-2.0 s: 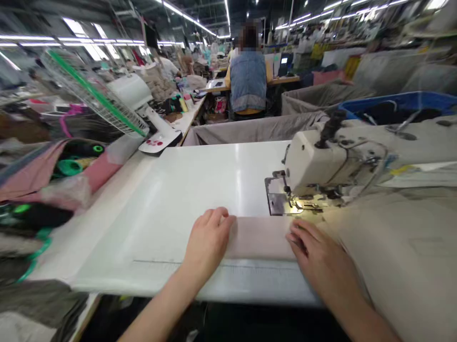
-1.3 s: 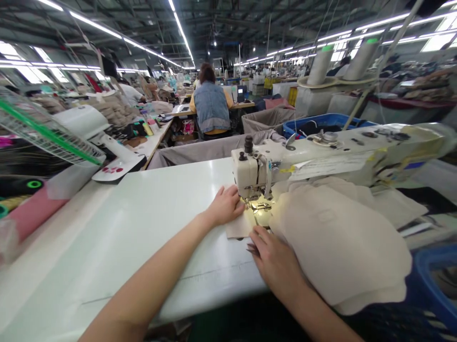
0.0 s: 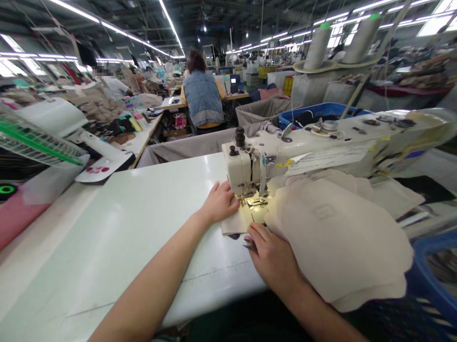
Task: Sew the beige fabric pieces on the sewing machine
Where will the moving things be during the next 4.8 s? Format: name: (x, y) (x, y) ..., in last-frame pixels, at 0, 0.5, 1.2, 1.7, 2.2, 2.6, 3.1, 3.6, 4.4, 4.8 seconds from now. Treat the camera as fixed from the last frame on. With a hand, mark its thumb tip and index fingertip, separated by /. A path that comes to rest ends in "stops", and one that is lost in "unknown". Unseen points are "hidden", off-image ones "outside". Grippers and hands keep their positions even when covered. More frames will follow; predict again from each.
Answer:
folded beige fabric piece: (235, 215) (236, 213) (235, 206) (230, 193) (224, 182) (209, 205) (214, 228) (215, 225) (209, 205) (209, 205)
small metal thread snips: (250, 244) (250, 244) (249, 240) (247, 236) (248, 234) (249, 236) (254, 245) (252, 243) (249, 234) (249, 234)
left hand: (237, 199)/(239, 196) (238, 199)/(241, 194) (237, 202)/(236, 204) (243, 229)/(249, 226) (239, 213)/(244, 208) (243, 224)/(243, 217) (242, 242)/(249, 231) (246, 244)/(255, 233) (240, 213)/(246, 207) (240, 213)/(246, 207)
right hand: (251, 238)/(246, 237) (252, 237)/(247, 235) (253, 235)/(247, 233) (253, 233)/(245, 223) (250, 232)/(245, 220) (253, 234)/(244, 223) (262, 243)/(249, 232) (261, 240)/(249, 231) (255, 231)/(247, 223) (255, 231)/(247, 222)

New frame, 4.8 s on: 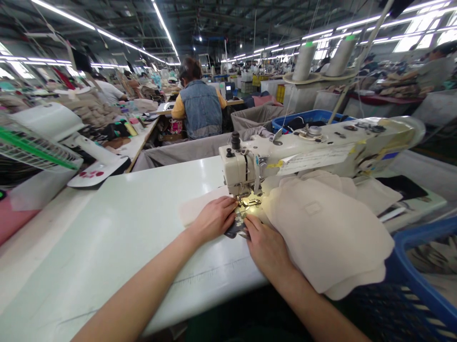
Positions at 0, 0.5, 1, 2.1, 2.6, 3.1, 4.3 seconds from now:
folded beige fabric piece: (206, 206) (206, 205) (204, 243) (222, 240) stops
small metal thread snips: (246, 234) (246, 235) (255, 240) (262, 242) (252, 233) stops
left hand: (236, 213)/(242, 207) (236, 214)/(241, 208) (235, 265)/(243, 244) (199, 228)/(189, 231) (200, 230)/(187, 233) (209, 240)/(187, 235) (207, 244)/(186, 238)
right hand: (251, 230)/(243, 222) (252, 233)/(243, 222) (262, 242)/(250, 228) (253, 239)/(246, 235) (244, 242)/(241, 220) (245, 243)/(242, 220) (246, 250)/(250, 249)

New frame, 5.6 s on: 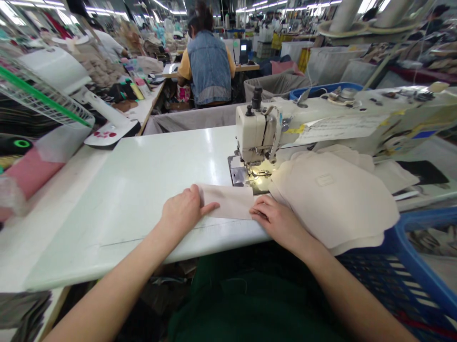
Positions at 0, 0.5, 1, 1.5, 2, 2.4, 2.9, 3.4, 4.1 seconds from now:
folded beige fabric piece: (226, 201) (212, 205) (217, 190) (218, 187) (218, 187) (218, 186) (218, 175) (216, 167) (220, 181)
small metal thread snips: (260, 213) (255, 221) (253, 202) (252, 202) (252, 202) (253, 203) (251, 197) stops
left hand: (214, 203)/(194, 198) (243, 206)/(247, 198) (249, 192)/(251, 182) (248, 188)/(251, 179) (249, 189)/(250, 180) (247, 194)/(251, 187) (246, 190)/(250, 188) (245, 179)/(247, 176) (245, 184)/(246, 180)
right hand: (253, 214)/(251, 217) (258, 218)/(246, 215) (254, 200)/(250, 202) (257, 201)/(248, 198) (258, 202)/(248, 197) (258, 202)/(249, 198) (255, 195)/(247, 189) (253, 198)/(247, 191) (254, 199)/(248, 191)

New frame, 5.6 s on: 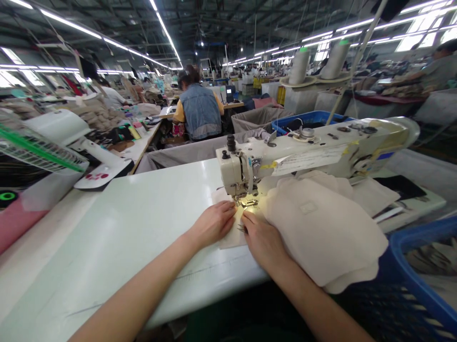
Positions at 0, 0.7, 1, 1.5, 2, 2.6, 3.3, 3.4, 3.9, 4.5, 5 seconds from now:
folded beige fabric piece: (230, 222) (229, 217) (226, 216) (214, 226) (215, 227) (219, 235) (202, 170) (199, 156) hidden hidden hidden
beige fabric piece with small patch: (323, 227) (323, 227) (323, 227) (323, 227) (323, 227) (323, 227) (323, 227) (323, 227) (323, 225) (308, 227) (221, 271)
small metal thread snips: (243, 229) (247, 249) (247, 250) (247, 251) (246, 251) (247, 251) (243, 248) (248, 263) (439, 278) (357, 268) (260, 299)
left hand: (234, 217)/(239, 214) (239, 229)/(242, 217) (235, 233)/(237, 218) (231, 260)/(234, 250) (230, 260)/(233, 253) (232, 267)/(235, 264) (215, 226)/(220, 213) (226, 226)/(231, 221) (310, 269)/(313, 260) (274, 248)/(287, 243) (178, 296)/(201, 291)
right hand: (248, 228)/(241, 224) (246, 241)/(248, 251) (246, 241)/(248, 251) (244, 243)/(250, 254) (243, 244)/(248, 254) (244, 242)/(248, 253) (242, 244)/(245, 253) (240, 253)/(246, 264) (405, 248)/(385, 261) (336, 255)/(329, 230) (272, 293)/(256, 299)

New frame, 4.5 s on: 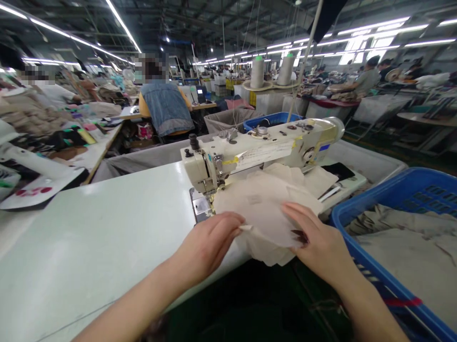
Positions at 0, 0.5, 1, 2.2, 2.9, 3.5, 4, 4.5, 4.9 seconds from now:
beige fabric piece with small patch: (264, 211) (192, 268) (185, 244) (190, 242) (191, 241) (187, 248) (187, 249) (190, 245) (203, 216)
small metal thread snips: (301, 237) (232, 284) (232, 232) (225, 231) (225, 230) (226, 234) (226, 234) (219, 235) (217, 234)
left hand: (235, 233)/(246, 227) (148, 302)/(173, 292) (156, 251)/(154, 264) (161, 246)/(161, 252) (162, 245)/(162, 252) (152, 251)/(141, 267) (152, 252)/(141, 267) (162, 253)/(171, 249) (202, 204)/(200, 197)
right hand: (288, 231)/(281, 211) (242, 276)/(227, 285) (219, 231)/(225, 225) (219, 229)/(212, 229) (219, 228)/(213, 227) (219, 231)/(217, 231) (218, 230)/(217, 230) (222, 232)/(214, 233) (219, 233)/(213, 231)

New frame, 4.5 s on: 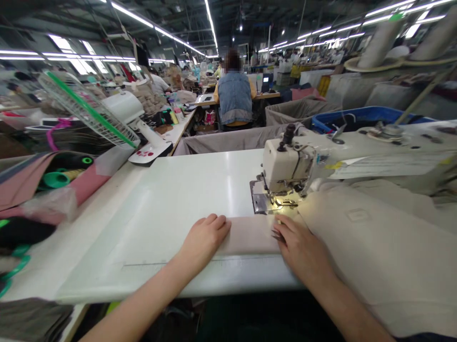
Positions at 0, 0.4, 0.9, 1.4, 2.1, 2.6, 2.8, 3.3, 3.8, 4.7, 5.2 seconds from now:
beige fabric piece with small patch: (248, 235) (263, 209) (263, 205) (262, 203) (257, 193) (255, 176) (253, 173) (253, 174) (236, 192) (239, 219) (241, 217)
small metal thread snips: (278, 237) (276, 235) (276, 233) (274, 233) (274, 229) (274, 221) (275, 227) stops
left hand: (222, 231)/(229, 230) (263, 197)/(260, 189) (266, 194)/(271, 188) (265, 193)/(269, 189) (271, 211)/(270, 214) (271, 208)/(275, 208) (269, 205)/(275, 203) (267, 205)/(273, 200) (269, 207)/(266, 206) (274, 215)/(277, 211) (271, 214)/(276, 208)
right hand: (283, 236)/(273, 232) (279, 235)/(272, 230) (278, 230)/(273, 222) (277, 229)/(273, 220) (278, 227)/(273, 220) (278, 219)/(271, 210) (279, 226)/(272, 216) (278, 228)/(272, 218) stops

